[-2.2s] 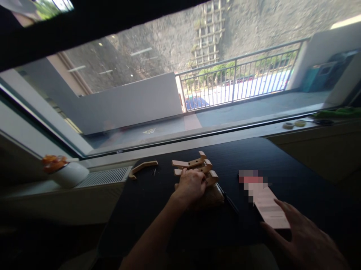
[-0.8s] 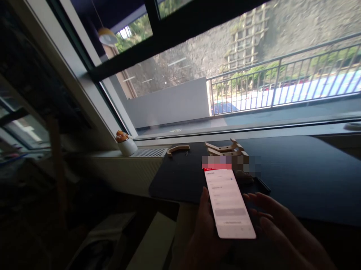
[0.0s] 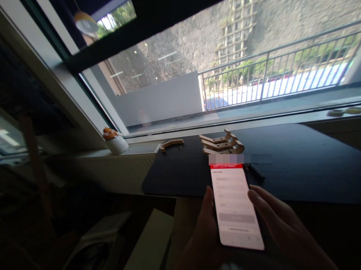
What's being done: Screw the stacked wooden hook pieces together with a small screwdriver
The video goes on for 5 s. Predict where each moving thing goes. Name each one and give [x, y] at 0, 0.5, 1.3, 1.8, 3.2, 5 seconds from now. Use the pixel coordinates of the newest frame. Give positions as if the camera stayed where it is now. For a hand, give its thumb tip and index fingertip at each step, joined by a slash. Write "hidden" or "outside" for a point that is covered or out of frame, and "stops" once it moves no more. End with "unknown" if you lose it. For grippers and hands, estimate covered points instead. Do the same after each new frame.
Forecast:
smartphone: [234, 204] [232, 205] [230, 205] [227, 203] [227, 204] [184, 169]
left hand: [211, 185]/[239, 190] [211, 185]/[238, 188] [208, 187]/[237, 192] [204, 187]/[232, 190] [207, 188]/[235, 192] [172, 163]/[191, 160]
right hand: [246, 190]/[233, 188] [245, 196]/[233, 189] [245, 210]/[234, 189] [244, 228]/[235, 190] [242, 228]/[240, 188] [214, 190]/[212, 178]

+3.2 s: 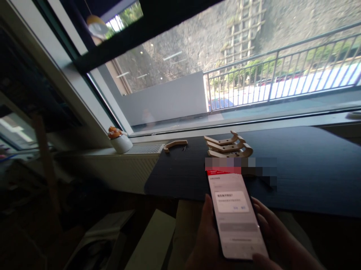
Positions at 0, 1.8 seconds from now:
smartphone: [234, 212] [188, 171]
left hand: [212, 194]/[243, 199] [175, 165]/[195, 162]
right hand: [251, 241]/[248, 194] [220, 196]/[217, 182]

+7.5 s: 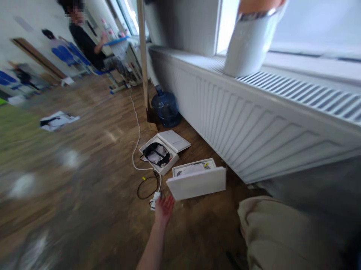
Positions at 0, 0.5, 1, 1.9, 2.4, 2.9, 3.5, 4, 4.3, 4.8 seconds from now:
white flat box with lid: [196, 181] [209, 202] stops

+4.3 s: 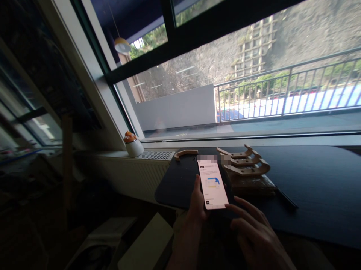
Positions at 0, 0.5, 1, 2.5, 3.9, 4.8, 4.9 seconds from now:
right hand: [241, 228]/[231, 230] [242, 229]/[232, 231] [243, 225]/[233, 227] [238, 214]/[225, 214] [218, 185]/[214, 177] [220, 190]/[216, 179] [220, 191]/[215, 179]

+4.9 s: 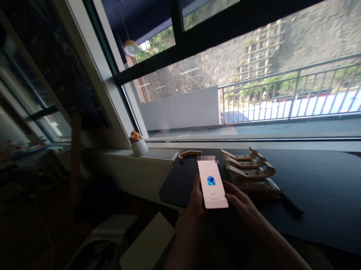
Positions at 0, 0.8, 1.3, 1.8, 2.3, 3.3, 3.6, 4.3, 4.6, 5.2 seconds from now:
right hand: [224, 191]/[219, 179] [222, 198]/[219, 179] [223, 198]/[220, 180] [217, 187]/[218, 177] [213, 180]/[214, 179] [219, 188]/[217, 180] [219, 189]/[217, 181] [219, 195]/[218, 179] [218, 192]/[216, 180] [213, 181]/[215, 177]

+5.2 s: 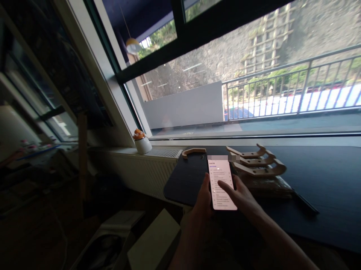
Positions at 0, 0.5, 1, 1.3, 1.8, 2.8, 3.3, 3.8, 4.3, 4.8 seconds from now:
right hand: [219, 180]/[221, 175] [220, 181]/[223, 176] [226, 189]/[224, 175] [227, 192]/[224, 176] [228, 192]/[225, 177] [223, 186]/[222, 184] [226, 188]/[222, 182] [225, 187]/[221, 182] [226, 185]/[221, 181] [227, 183]/[221, 182]

